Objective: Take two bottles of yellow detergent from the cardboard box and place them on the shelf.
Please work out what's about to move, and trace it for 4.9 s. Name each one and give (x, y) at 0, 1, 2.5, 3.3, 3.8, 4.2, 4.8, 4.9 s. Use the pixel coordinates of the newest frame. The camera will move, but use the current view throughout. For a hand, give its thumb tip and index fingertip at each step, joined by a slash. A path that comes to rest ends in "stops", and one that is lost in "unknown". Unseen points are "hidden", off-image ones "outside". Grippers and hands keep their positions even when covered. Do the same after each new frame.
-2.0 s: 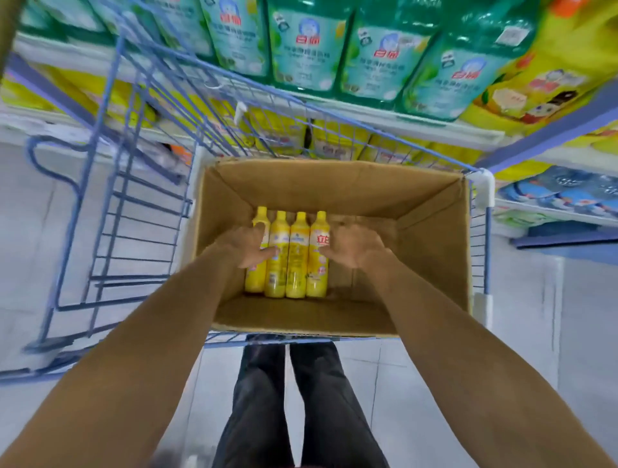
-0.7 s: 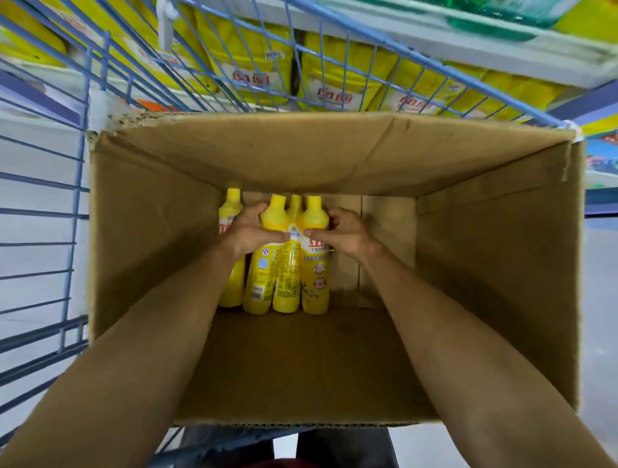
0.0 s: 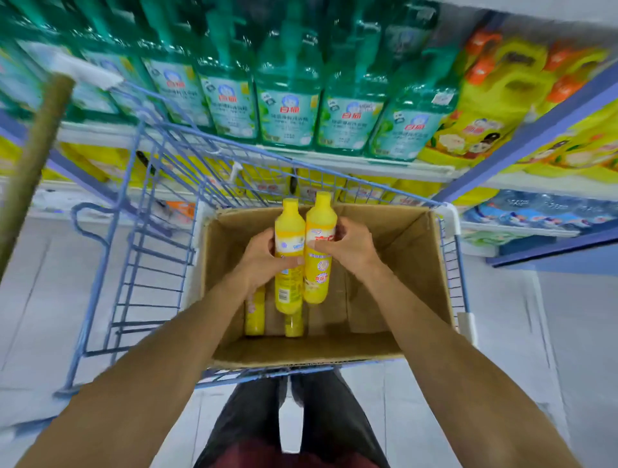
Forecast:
yellow detergent bottle: (289, 258) hidden outside outside outside outside outside outside
yellow detergent bottle: (319, 249) outside outside outside outside outside outside outside
left hand: (302, 263)/(293, 237) outside outside outside outside outside outside outside
right hand: (310, 244)/(322, 230) outside outside outside outside outside outside outside

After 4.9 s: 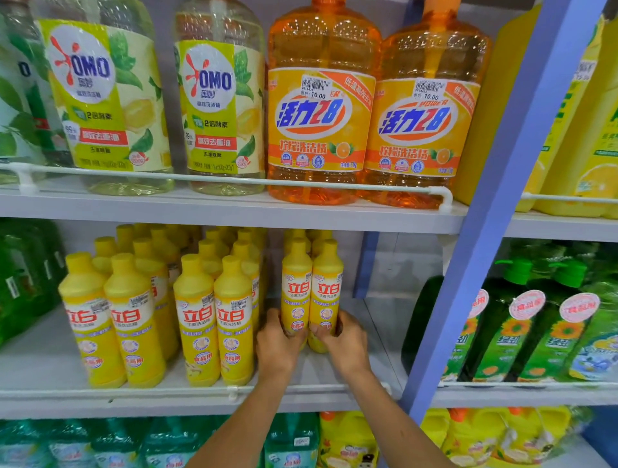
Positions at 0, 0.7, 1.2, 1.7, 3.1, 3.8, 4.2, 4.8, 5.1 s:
left hand: (309, 328)/(287, 321) (309, 319)/(289, 313) (310, 319)/(290, 314) (311, 318)/(290, 313) (282, 456)/(269, 399) outside outside outside outside
right hand: (310, 326)/(324, 317) (307, 317)/(319, 308) (307, 315)/(319, 306) (306, 313)/(320, 305) (312, 437)/(337, 395) outside outside outside outside

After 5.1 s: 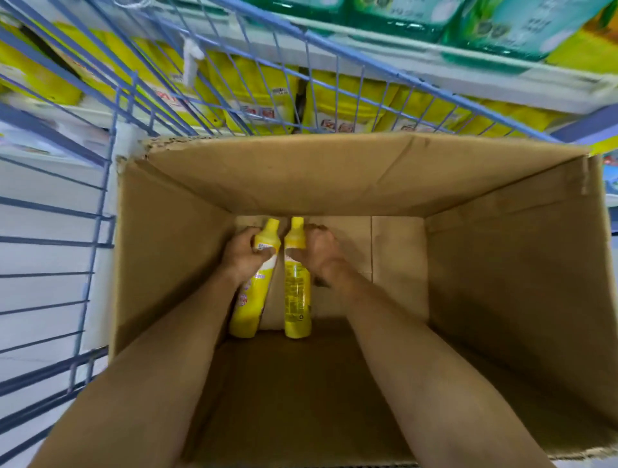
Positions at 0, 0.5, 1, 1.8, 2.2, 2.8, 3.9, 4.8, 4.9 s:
yellow detergent bottle: (256, 280) (261, 287) (279, 294) hidden hidden hidden hidden hidden hidden
yellow detergent bottle: (297, 279) (299, 289) (328, 292) hidden hidden hidden hidden hidden hidden
left hand: (276, 253)/(263, 239) (276, 290)/(263, 274) (303, 295)/(284, 257) unknown
right hand: (288, 254)/(301, 241) (280, 285)/(300, 280) (314, 280)/(329, 268) unknown

